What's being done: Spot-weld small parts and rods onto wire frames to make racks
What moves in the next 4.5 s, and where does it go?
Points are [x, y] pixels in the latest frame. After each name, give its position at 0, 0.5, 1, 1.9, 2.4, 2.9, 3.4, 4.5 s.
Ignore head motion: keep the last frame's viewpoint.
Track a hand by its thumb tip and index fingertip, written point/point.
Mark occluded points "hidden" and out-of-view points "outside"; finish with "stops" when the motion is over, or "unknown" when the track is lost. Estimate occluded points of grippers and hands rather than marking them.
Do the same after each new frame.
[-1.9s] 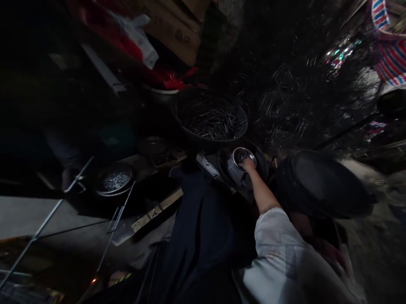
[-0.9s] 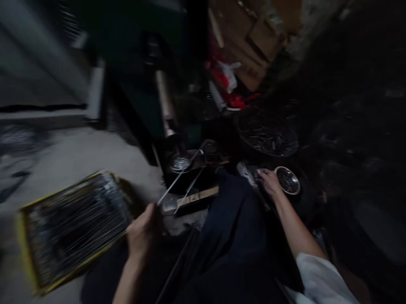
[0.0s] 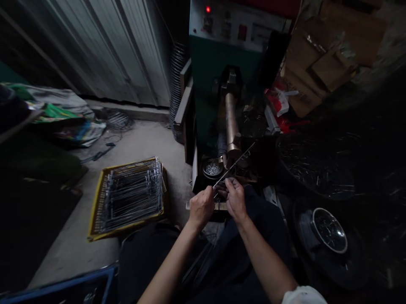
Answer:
rectangular wire frame: [222, 177] [224, 173] [223, 175] [229, 175] [124, 200] [124, 197] [124, 197] [127, 186]
left hand: [211, 191]/[211, 196] [214, 185]/[214, 190] [214, 183]/[214, 187] [217, 181]/[217, 186] [74, 229]/[85, 229] [83, 223]/[89, 223] outside [151, 183]/[148, 181]
right hand: [225, 178]/[226, 181] [228, 173]/[228, 175] [228, 171]/[226, 174] [235, 180]/[233, 185] [208, 251]/[210, 251] [209, 250]/[211, 252] [210, 248]/[210, 245] [215, 237]/[218, 234]

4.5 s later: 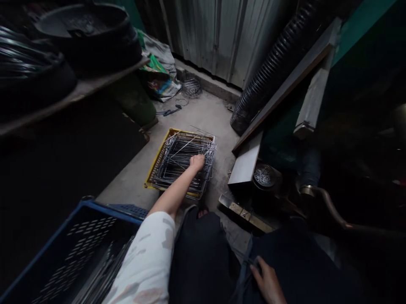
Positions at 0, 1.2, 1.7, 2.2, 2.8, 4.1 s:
rectangular wire frame: [187, 156] [183, 177] [186, 173] [188, 169] [189, 165] [222, 216]
left hand: [205, 163]/[203, 160] [167, 194]/[164, 190] unknown
right hand: [252, 265]/[252, 259] [253, 266]/[252, 259] [254, 268]/[254, 263] [252, 267]/[251, 264] [252, 266]/[252, 260] outside

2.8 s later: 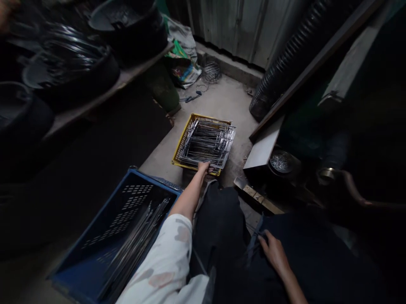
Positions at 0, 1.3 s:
rectangular wire frame: [208, 146] [237, 184]
left hand: [213, 159]/[213, 161] [246, 223]/[237, 215]
right hand: [260, 236]/[260, 232] outside

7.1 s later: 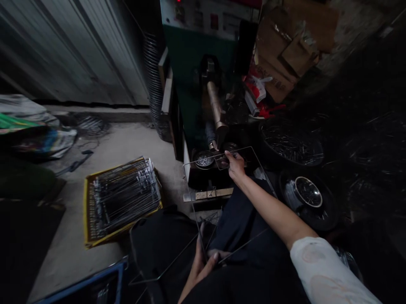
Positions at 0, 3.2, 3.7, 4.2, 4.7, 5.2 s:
rectangular wire frame: [227, 203] [202, 198] [210, 194] [218, 191] [226, 192] [225, 189]
small U-shaped wire piece: [223, 162] [204, 159] [210, 158] [216, 156] [218, 155] [217, 152]
left hand: [214, 250]/[203, 225] [206, 265]/[186, 237] unknown
right hand: [225, 150]/[228, 153] [263, 142]/[264, 141] [290, 203]/[292, 199] [299, 194]/[296, 194] [250, 240]/[232, 202] [249, 226]/[233, 201]

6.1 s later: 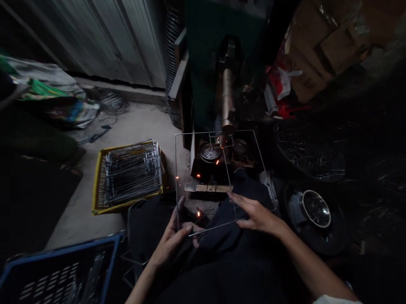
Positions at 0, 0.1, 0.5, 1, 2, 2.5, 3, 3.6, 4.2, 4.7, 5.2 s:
rectangular wire frame: [221, 177] [219, 172] [216, 128] [214, 119] [201, 203] [215, 195] [228, 188] [207, 187] [201, 178] [202, 173] [202, 170]
small U-shaped wire piece: [221, 140] [221, 134] [215, 99] [212, 91] [215, 168] hidden hidden hidden hidden hidden hidden
straight metal rod: [228, 177] [228, 173] [219, 131] [216, 122] [219, 210] hidden hidden hidden hidden hidden hidden
left hand: [192, 223]/[182, 198] [192, 213]/[181, 190] [188, 158]/[182, 140] [188, 148]/[178, 131] unknown
right hand: [238, 221]/[229, 193] [236, 212]/[229, 186] [230, 158]/[228, 143] [227, 148]/[227, 135] [265, 239]/[262, 239] [312, 205]/[312, 205] [318, 203]/[319, 202] [226, 163]/[227, 167] [221, 153]/[224, 157] [221, 152]/[224, 155] [222, 149]/[225, 154]

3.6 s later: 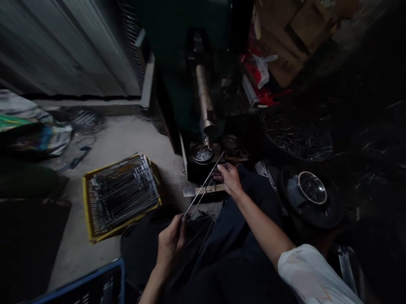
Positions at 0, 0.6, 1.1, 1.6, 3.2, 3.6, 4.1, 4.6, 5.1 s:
rectangular wire frame: [202, 193] [194, 185] [194, 180] [193, 177] hidden [208, 173] [208, 167] [210, 159] [210, 154]
left hand: [186, 220]/[190, 220] [178, 215]/[183, 215] [179, 210]/[183, 212] [179, 207]/[183, 208] unknown
right hand: [217, 164]/[219, 167] [209, 156]/[214, 158] [209, 154]/[214, 156] [209, 150]/[214, 155] [308, 188]/[308, 187] [305, 176]/[305, 174] [206, 166]/[207, 170] [208, 159]/[209, 163] [210, 152]/[211, 155]

